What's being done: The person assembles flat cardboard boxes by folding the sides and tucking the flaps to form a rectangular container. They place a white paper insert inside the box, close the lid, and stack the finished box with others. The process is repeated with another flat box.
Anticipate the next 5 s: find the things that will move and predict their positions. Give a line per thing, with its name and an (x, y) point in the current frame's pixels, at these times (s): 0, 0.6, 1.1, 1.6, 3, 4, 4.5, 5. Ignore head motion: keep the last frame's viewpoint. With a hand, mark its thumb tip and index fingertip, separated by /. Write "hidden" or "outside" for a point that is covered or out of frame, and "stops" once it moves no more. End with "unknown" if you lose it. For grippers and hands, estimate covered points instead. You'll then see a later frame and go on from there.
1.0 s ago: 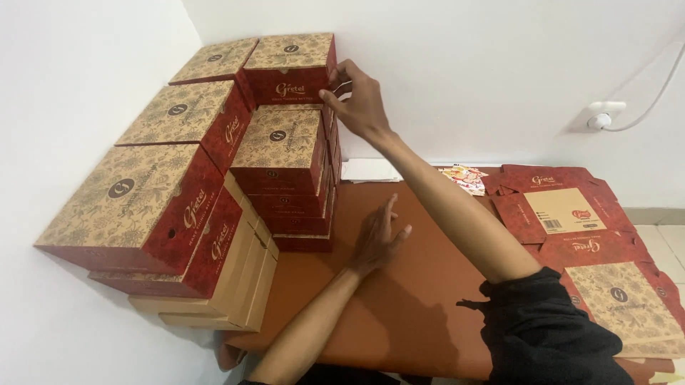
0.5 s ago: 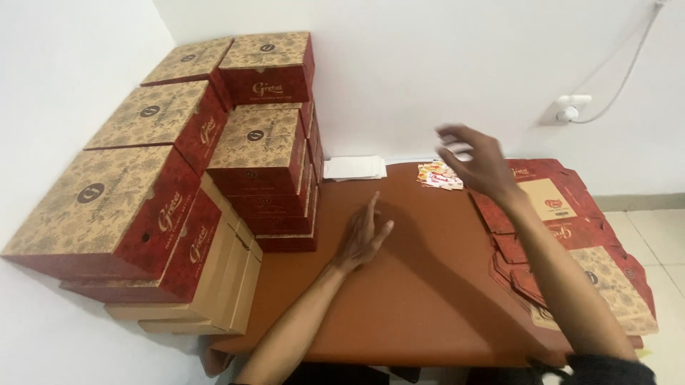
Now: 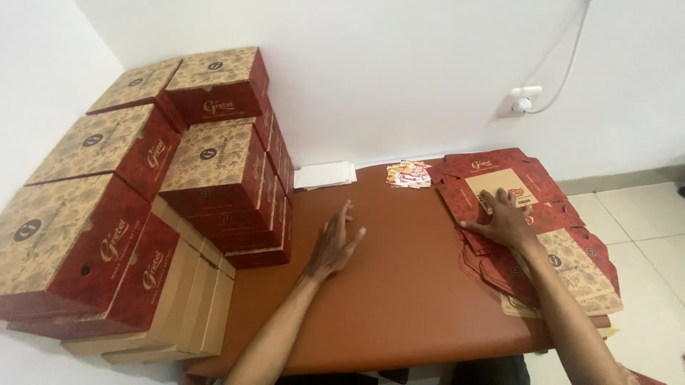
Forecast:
left hand: (365, 230)/(349, 200) (365, 233)/(356, 209) (366, 243)/(364, 225) stops
right hand: (460, 227)/(480, 193) (452, 221)/(479, 193) (460, 214)/(478, 195) (463, 210)/(478, 194) (459, 212)/(468, 203) (469, 206)/(481, 195) (468, 205)/(479, 202) (466, 208)/(478, 203)

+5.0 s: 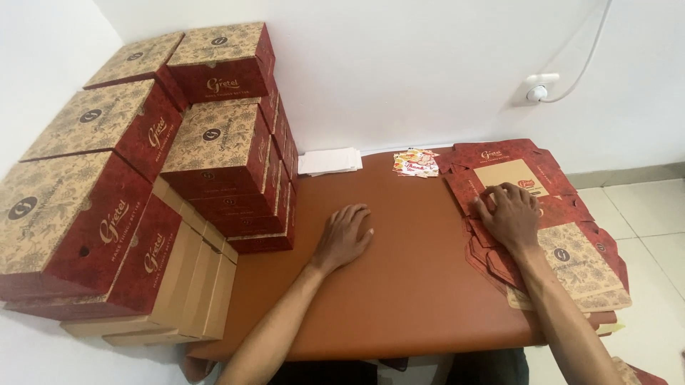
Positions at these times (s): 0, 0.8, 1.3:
right hand: (474, 200)/(486, 195) (463, 201)/(485, 186) (452, 223)/(464, 202)

